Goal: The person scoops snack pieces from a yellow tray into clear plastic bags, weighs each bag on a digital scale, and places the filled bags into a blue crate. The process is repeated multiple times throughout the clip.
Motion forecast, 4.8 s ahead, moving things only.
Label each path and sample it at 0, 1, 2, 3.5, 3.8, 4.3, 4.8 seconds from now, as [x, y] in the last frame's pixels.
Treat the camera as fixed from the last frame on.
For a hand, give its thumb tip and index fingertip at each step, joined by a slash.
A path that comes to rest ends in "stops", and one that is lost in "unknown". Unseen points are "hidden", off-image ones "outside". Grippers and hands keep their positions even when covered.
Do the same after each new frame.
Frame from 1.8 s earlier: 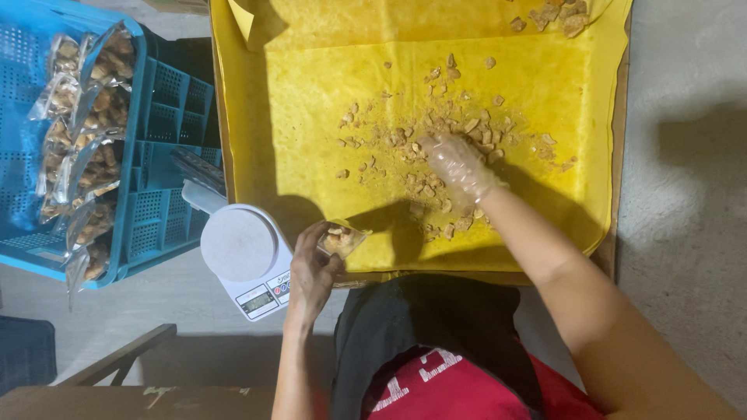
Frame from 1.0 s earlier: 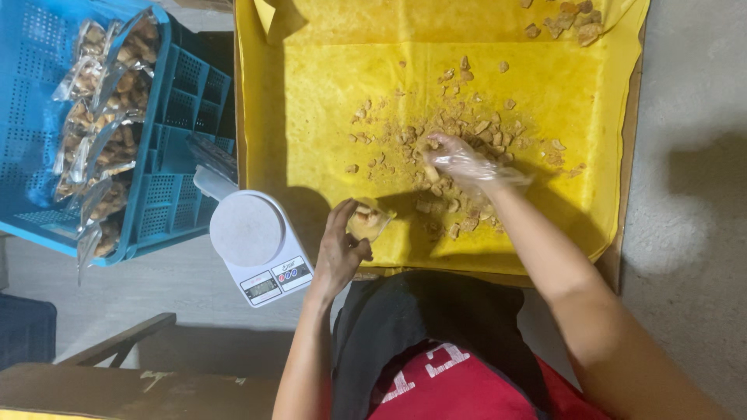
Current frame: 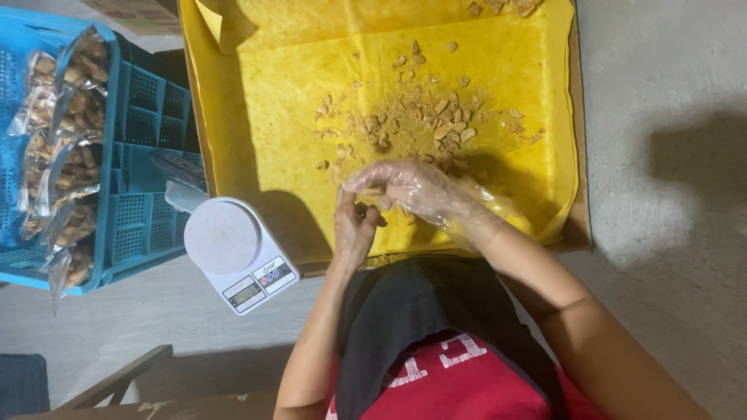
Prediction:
clear plastic bag of snack pieces: [371, 203] [337, 221] [359, 208] [350, 207] [349, 209] [367, 192] [353, 223]
handful of golden snack pieces: hidden hidden hidden [453, 112] [460, 131] [374, 182] hidden
left hand: [371, 209]/[363, 176] [325, 239]/[320, 202] [367, 218]/[351, 179] [337, 231]/[334, 191] [339, 233]/[333, 190] [371, 208]/[359, 171] [338, 236]/[347, 202]
right hand: [381, 201]/[353, 189] [491, 221]/[463, 186] [356, 217]/[348, 187] [438, 131]/[446, 113] [446, 142]/[449, 126] [386, 203]/[372, 186] [464, 146]/[462, 121]

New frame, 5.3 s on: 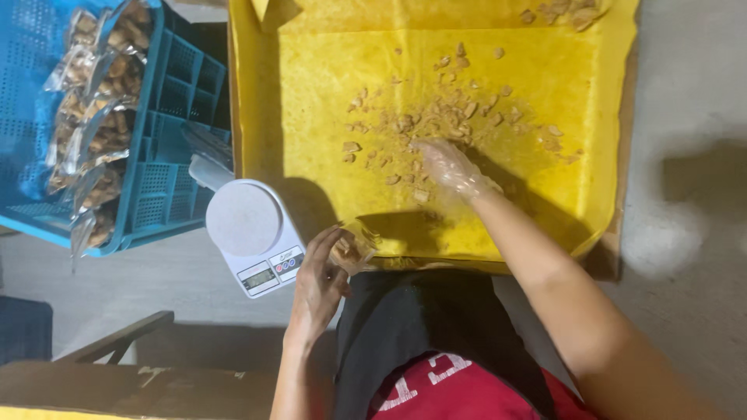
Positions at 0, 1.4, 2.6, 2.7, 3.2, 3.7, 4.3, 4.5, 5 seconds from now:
clear plastic bag of snack pieces: [351, 249] [371, 219] [387, 236] [393, 227] [378, 232] [378, 201] [358, 208] [354, 203] [354, 202]
handful of golden snack pieces: hidden hidden hidden hidden [469, 132] [432, 158] hidden hidden hidden
left hand: [340, 275]/[342, 230] [354, 239]/[349, 197] [369, 259]/[375, 216] [370, 248]/[378, 205] [366, 260]/[367, 219] [369, 230]/[370, 186] [351, 235]/[348, 193] [352, 231]/[348, 197] [350, 223]/[353, 187]
right hand: [420, 157]/[419, 138] [481, 206]/[480, 218] [538, 222]/[536, 209] [527, 207]/[528, 203] [465, 143]/[468, 136] [438, 169]/[431, 166] [413, 132]/[405, 128] [397, 138]/[409, 150] [375, 200]/[358, 181]

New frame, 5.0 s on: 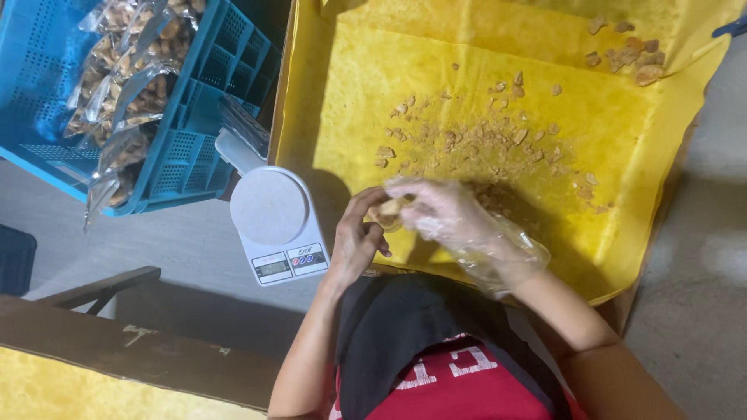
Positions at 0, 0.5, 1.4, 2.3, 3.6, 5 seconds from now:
clear plastic bag of snack pieces: [388, 212] [341, 248] [196, 257] [257, 157] [439, 319] [450, 324]
left hand: [375, 229]/[385, 194] [320, 256]/[334, 214] [109, 301]/[5, 281] [177, 129]/[174, 127] [450, 280]/[448, 257] [422, 288]/[414, 271]
right hand: [405, 211]/[392, 190] [469, 174]/[468, 153] [484, 179]/[485, 160] [404, 215]/[389, 192] [492, 264]/[476, 210] [467, 278]/[453, 243]

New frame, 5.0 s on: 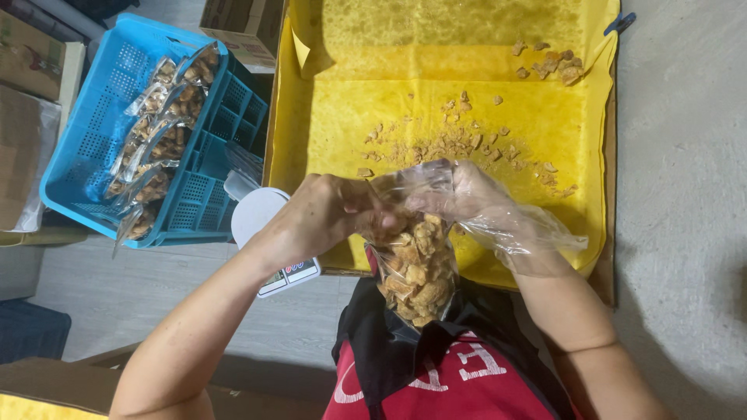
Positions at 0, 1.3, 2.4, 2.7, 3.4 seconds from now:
clear plastic bag of snack pieces: [413, 254] [393, 250] [85, 118] [106, 192] [145, 161]
left hand: [382, 220]/[378, 214] [394, 191]/[376, 190] [30, 143]/[34, 103] [77, 194]/[67, 180] [144, 186]/[142, 184]
right hand: [416, 204]/[405, 187] [411, 175]/[398, 174] [390, 122]/[380, 122] [388, 136]/[384, 137] [545, 130]/[542, 127]

